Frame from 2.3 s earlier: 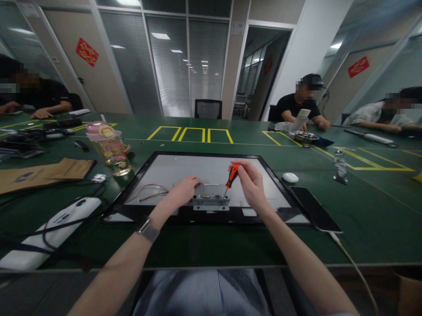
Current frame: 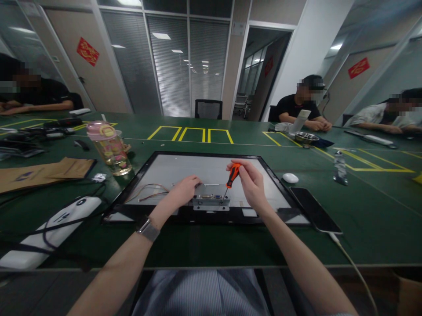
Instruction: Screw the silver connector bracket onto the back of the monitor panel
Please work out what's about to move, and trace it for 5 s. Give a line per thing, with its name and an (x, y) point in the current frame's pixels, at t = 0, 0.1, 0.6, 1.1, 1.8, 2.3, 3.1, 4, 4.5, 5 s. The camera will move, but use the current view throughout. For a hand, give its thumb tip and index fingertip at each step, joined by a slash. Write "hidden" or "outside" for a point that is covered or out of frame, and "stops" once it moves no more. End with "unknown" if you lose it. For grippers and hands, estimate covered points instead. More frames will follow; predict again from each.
right hand: (240, 167)/(233, 162) (240, 167)/(232, 161) (238, 168)/(233, 167) (236, 170)/(230, 160) (236, 169)/(233, 163) (232, 172)/(232, 165) (232, 173)/(232, 166) (238, 168)/(232, 162) (235, 170)/(233, 167) (232, 172)/(233, 167)

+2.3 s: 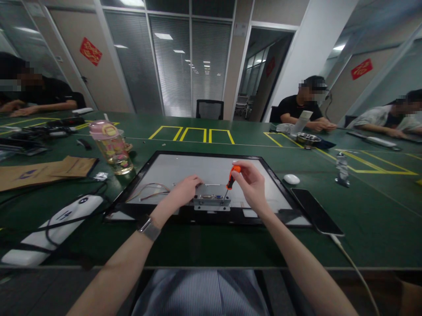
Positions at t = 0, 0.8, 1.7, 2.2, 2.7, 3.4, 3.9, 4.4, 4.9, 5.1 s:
right hand: (234, 172)/(233, 165) (233, 173)/(234, 166) (239, 169)/(233, 163) (236, 171)/(234, 167) (233, 173)/(234, 168) (237, 171)/(233, 164) (241, 168)/(233, 163) (238, 170)/(234, 167) stops

